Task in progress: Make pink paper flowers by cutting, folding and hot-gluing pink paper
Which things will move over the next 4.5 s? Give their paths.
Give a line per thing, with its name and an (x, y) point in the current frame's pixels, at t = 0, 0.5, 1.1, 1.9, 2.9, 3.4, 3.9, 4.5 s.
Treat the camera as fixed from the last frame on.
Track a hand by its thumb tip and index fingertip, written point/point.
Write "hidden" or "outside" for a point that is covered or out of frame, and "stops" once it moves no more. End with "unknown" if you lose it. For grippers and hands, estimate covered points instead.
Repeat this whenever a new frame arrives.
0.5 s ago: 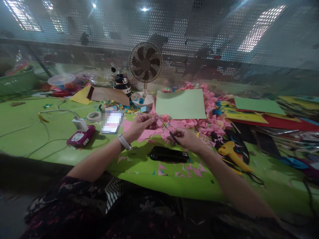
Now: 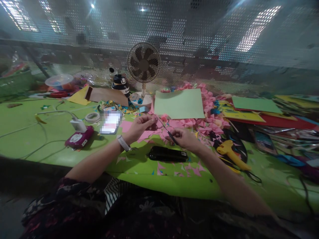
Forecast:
dark-handled scissors: (169, 133) (169, 133) (169, 138) (181, 129) (179, 126) stops
small pink paper piece: (154, 119) (154, 119) (158, 128) (154, 121) (161, 124) (165, 126) (165, 128) (165, 129)
left hand: (158, 120)/(156, 124) (158, 121)/(157, 125) (157, 123)/(161, 124) (154, 121)/(156, 118) (160, 121)/(163, 124) (163, 127)/(164, 123) (165, 131)/(165, 129) (162, 135)/(165, 130)
right hand: (163, 140)/(169, 139) (164, 139)/(170, 140) (163, 143)/(172, 144) (185, 132)/(189, 135) (168, 128)/(169, 134) (166, 130)/(168, 135) stops

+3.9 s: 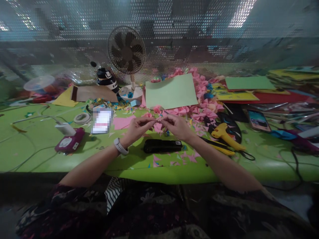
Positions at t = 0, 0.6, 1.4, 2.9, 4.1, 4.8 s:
small pink paper piece: (157, 120) (157, 121) (161, 119) (152, 115) (157, 118) (157, 123)
left hand: (156, 123)/(157, 121) (155, 128)/(157, 122) (156, 126)/(158, 125) (151, 116)/(154, 118) (155, 120)/(157, 120) (158, 126)/(159, 127)
right hand: (158, 122)/(160, 125) (160, 122)/(160, 126) (162, 117)/(164, 115) (168, 122)/(164, 126) (159, 123)/(161, 128) (157, 122)/(157, 129)

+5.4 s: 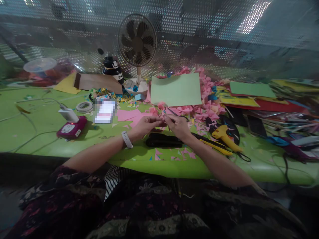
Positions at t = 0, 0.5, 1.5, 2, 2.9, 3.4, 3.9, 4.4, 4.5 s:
right hand: (165, 117)/(167, 124) (165, 117)/(163, 117) (163, 119)/(160, 119) (164, 120)/(161, 116) (164, 119)/(162, 111) stops

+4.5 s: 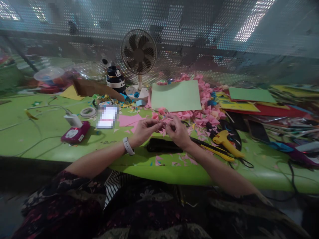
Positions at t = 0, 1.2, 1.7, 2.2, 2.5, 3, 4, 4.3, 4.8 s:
small pink paper piece: (163, 123) (157, 114) (157, 115) stops
left hand: (164, 125)/(163, 125) (158, 116)/(155, 119) (158, 117)/(155, 119) (157, 117)/(157, 117) (158, 117)/(154, 122) (158, 117)/(157, 119) stops
right hand: (164, 125)/(163, 118) (162, 124)/(158, 122) (161, 126)/(159, 126) (164, 123)/(159, 123) stops

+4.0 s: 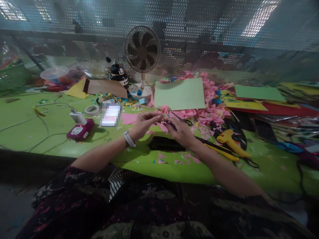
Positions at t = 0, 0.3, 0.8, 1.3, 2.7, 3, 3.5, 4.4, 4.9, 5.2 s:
small pink paper piece: (163, 116) (163, 115) (162, 114) (152, 104) (169, 120) (168, 120) (165, 119) (167, 123) stops
thin metal tool with purple handle: (170, 123) (171, 124) (171, 123) (171, 121) (182, 116) (182, 116) (170, 121) hidden hidden hidden
left hand: (162, 116)/(161, 117) (161, 117)/(160, 117) (160, 116)/(160, 117) (154, 108)/(152, 110) (167, 123)/(168, 125) (165, 122)/(167, 122) (165, 120)/(167, 119) (166, 123)/(166, 125) stops
right hand: (164, 125)/(162, 120) (165, 125)/(161, 121) (165, 125)/(162, 121) (168, 123)/(166, 121) (173, 117)/(172, 118) (172, 117)/(172, 118) (169, 120)/(171, 129) (167, 124)/(172, 133) stops

